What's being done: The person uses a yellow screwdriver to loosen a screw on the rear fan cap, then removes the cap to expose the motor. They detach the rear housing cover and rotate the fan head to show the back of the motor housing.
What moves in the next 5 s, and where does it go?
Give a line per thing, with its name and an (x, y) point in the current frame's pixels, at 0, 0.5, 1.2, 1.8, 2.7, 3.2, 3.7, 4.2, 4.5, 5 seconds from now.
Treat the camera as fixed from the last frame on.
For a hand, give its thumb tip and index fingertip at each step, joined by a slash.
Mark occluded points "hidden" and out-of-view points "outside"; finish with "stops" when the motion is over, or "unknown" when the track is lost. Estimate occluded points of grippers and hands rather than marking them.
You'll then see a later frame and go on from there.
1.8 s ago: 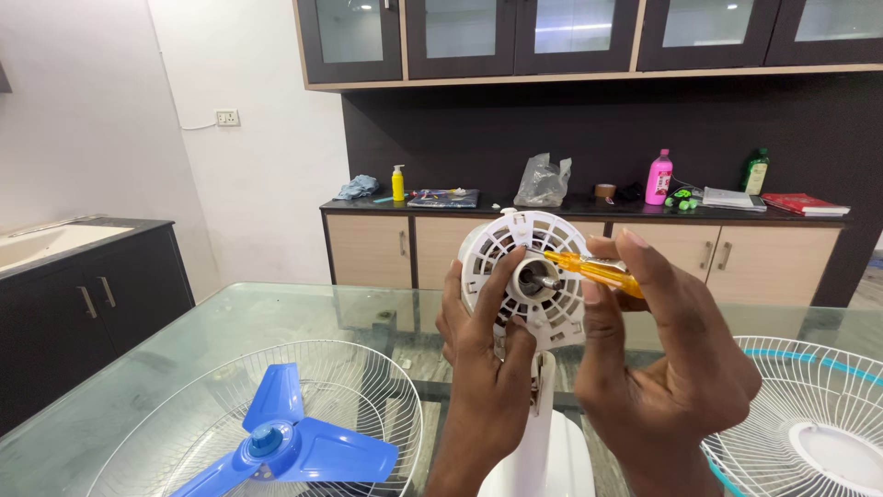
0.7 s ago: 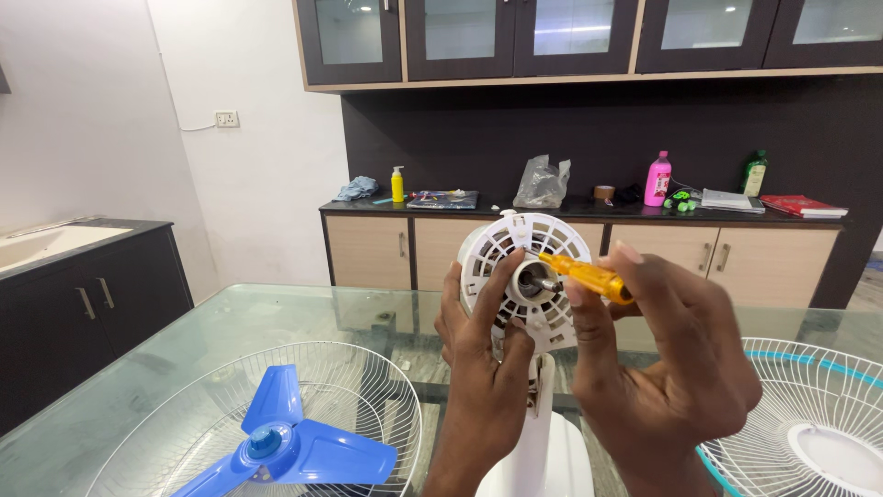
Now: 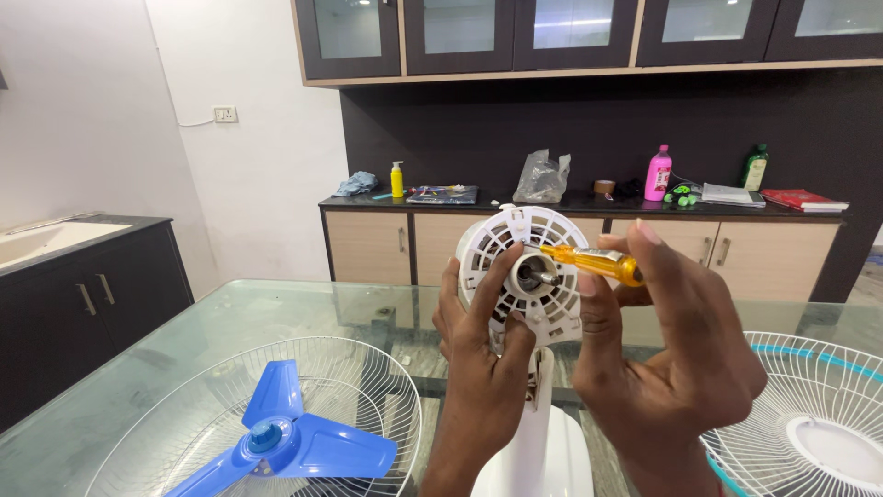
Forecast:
yellow screwdriver: (582, 258) (581, 254) (575, 258) (593, 256) (687, 401) outside outside stops
round white slotted motor cap: (528, 273) (527, 277) (528, 277) (532, 275) (537, 277) (541, 282) (547, 285) (543, 284) (536, 284) (531, 282)
white table fan body: (538, 376) (535, 378) (534, 379) (536, 378) (538, 380) (541, 386) (545, 392) (543, 391) (537, 389) (529, 389)
right hand: (583, 271)/(626, 232) (589, 263)/(641, 224) (583, 266)/(630, 235) (616, 262)/(649, 244) (641, 349)/(656, 305) (658, 467)/(652, 436) outside/(663, 478) (641, 458)/(654, 430) (625, 399)/(645, 378) (578, 295)/(583, 269)

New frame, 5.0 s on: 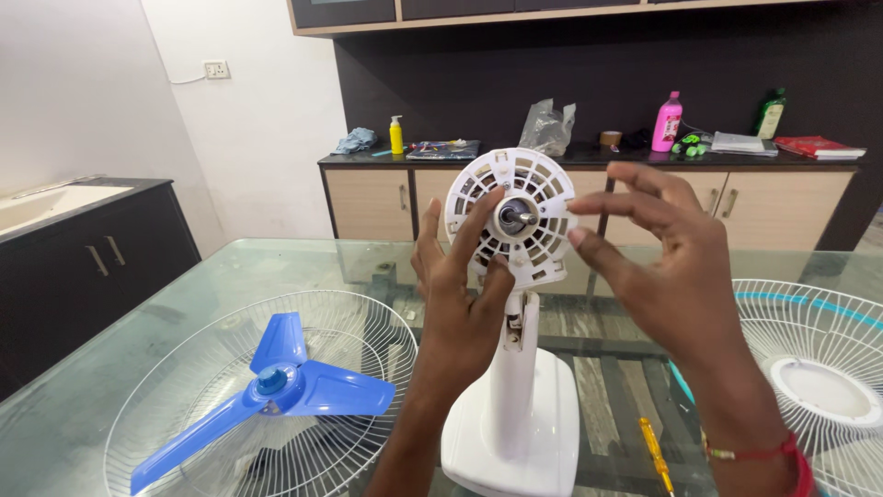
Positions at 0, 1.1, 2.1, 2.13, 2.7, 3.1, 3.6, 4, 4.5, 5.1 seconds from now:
white table fan body: (516, 324) (535, 325) stops
small metal screw: (506, 186) (513, 185) (533, 189) (533, 189) (573, 280) (612, 338) (630, 374) hidden hidden hidden
left hand: (504, 265)/(501, 198) (498, 208)/(508, 191) (527, 204)/(512, 188) (530, 207)/(514, 190) (574, 314)/(554, 290) (605, 353)/(601, 330) (626, 385)/(610, 358) (555, 314)/(554, 269) (556, 321)/(568, 257) (563, 331)/(577, 263)
right hand: (570, 237)/(576, 211) (539, 191)/(523, 188) (546, 200)/(545, 181) (547, 203)/(545, 186) (589, 301)/(578, 278) (630, 357)/(623, 325) (646, 379)/(634, 354) (664, 345)/(657, 335) (692, 401)/(688, 400) (705, 408)/(701, 409)

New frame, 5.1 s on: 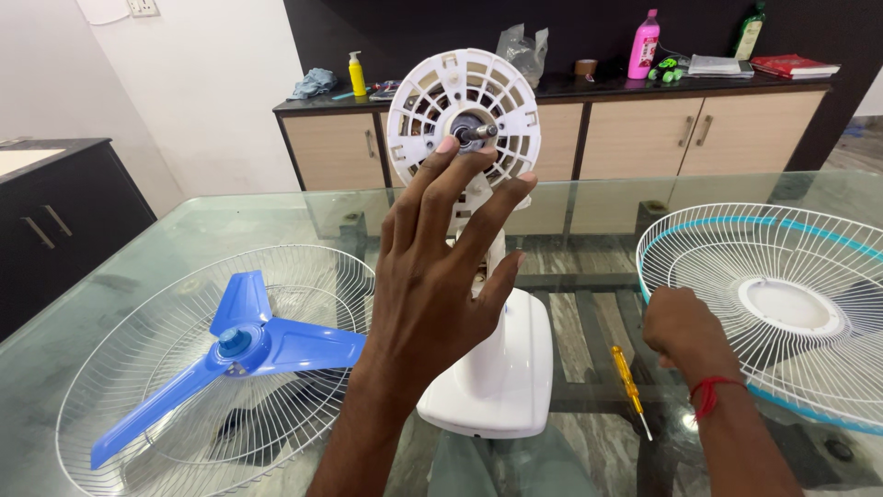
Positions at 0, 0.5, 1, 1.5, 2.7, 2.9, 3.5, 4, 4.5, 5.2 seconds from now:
round white slotted motor cap: (468, 128) (468, 128) (468, 128) (468, 128) (451, 127) (453, 127) (455, 131) (453, 122) (451, 133) (443, 142)
left hand: (518, 264)/(525, 188) (518, 263)/(524, 193) (517, 263)/(524, 195) (492, 236)/(484, 185) (437, 213)/(379, 145) (436, 212)/(381, 143) (444, 213)/(384, 148) (436, 215)/(387, 147) (393, 182)/(389, 159) (400, 176)/(389, 175)
right hand: (663, 332)/(660, 334) (652, 326)/(651, 320) (672, 309)/(671, 312) (610, 288)/(620, 279) (497, 268)/(534, 161) (497, 268)/(533, 162) (506, 256)/(542, 166) (537, 236)/(558, 156) (523, 135)/(519, 118) (502, 152)/(515, 136)

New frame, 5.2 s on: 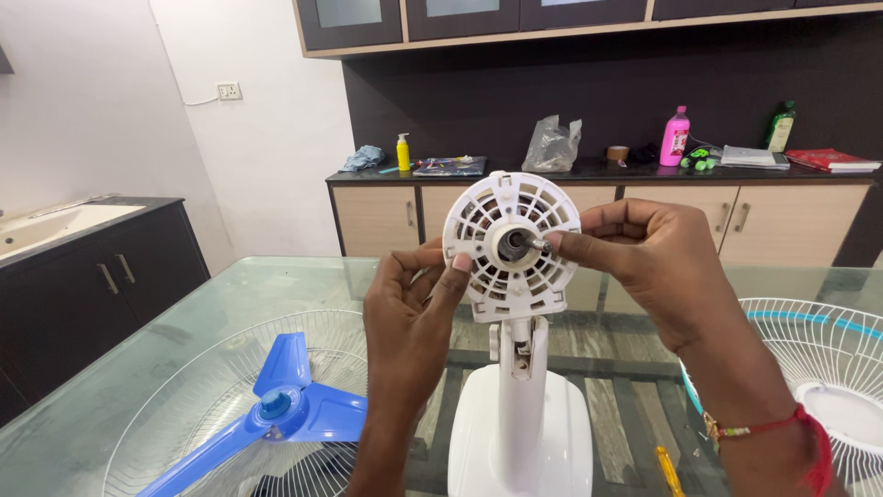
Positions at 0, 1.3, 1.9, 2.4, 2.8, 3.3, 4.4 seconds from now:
round white slotted motor cap: (513, 246) (611, 278) (714, 374) (704, 399) (695, 386) (682, 373) (636, 379)
left hand: (462, 261)/(450, 257) (523, 318)/(479, 268) (633, 402)/(606, 329) (622, 397)/(607, 354) (615, 386)/(619, 360) (609, 366)/(595, 325) (558, 353)/(534, 333)
right hand: (557, 245)/(568, 229) (682, 271)/(690, 253) (736, 358)/(729, 330) (706, 366)/(709, 350) (668, 409)/(650, 348) (655, 375)/(663, 338) (650, 376)/(642, 353)

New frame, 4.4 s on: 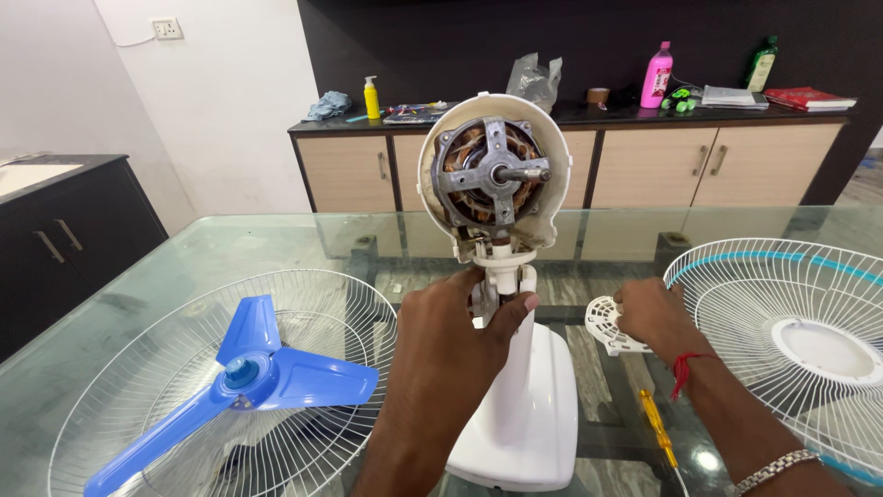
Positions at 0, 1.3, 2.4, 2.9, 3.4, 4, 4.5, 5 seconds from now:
round white slotted motor cap: (613, 323) (645, 319) stops
white table fan body: (505, 290) (505, 285) (508, 284) (493, 284) (476, 287) (466, 284) stops
left hand: (533, 301)/(508, 282) (534, 290)/(504, 276) (542, 301)/(508, 282) (516, 305)/(499, 271) (478, 298)/(478, 265) (498, 300)/(461, 272) (469, 283)/(458, 259) (460, 282)/(462, 250)
right hand: (624, 322)/(616, 300) (643, 417)/(664, 416) (535, 327)/(528, 246) (505, 328)/(506, 257) (473, 325)/(497, 267) (477, 342)/(470, 285) (446, 340)/(463, 292) (438, 344)/(475, 287)

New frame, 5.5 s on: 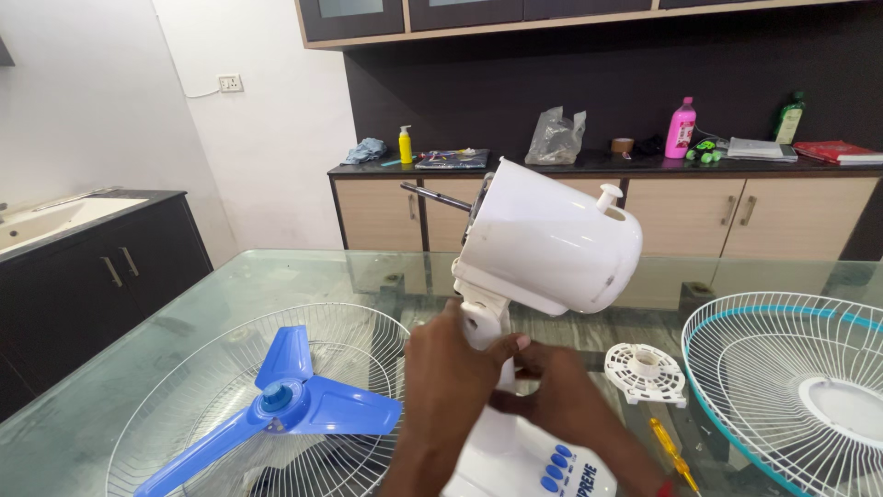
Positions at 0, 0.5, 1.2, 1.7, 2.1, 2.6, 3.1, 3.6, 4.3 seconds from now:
white table fan body: (487, 322) (494, 319) (507, 317) (508, 316) (510, 308) (529, 307) (545, 310) (513, 288) (565, 305)
left hand: (524, 341)/(476, 326) (516, 335)/(473, 286) (511, 346)/(493, 283) (481, 328)/(431, 229) (556, 333)/(501, 234) (601, 337)/(518, 207) (596, 296)/(550, 212) (610, 327)/(550, 217) (620, 357)/(518, 191)
right hand: (489, 397)/(489, 359) (485, 388)/(510, 341) (484, 378)/(512, 342) (657, 298)/(655, 275) (656, 304)/(688, 253) (607, 302)/(654, 224) (595, 336)/(662, 205) (623, 313)/(656, 204) (623, 337)/(677, 217)

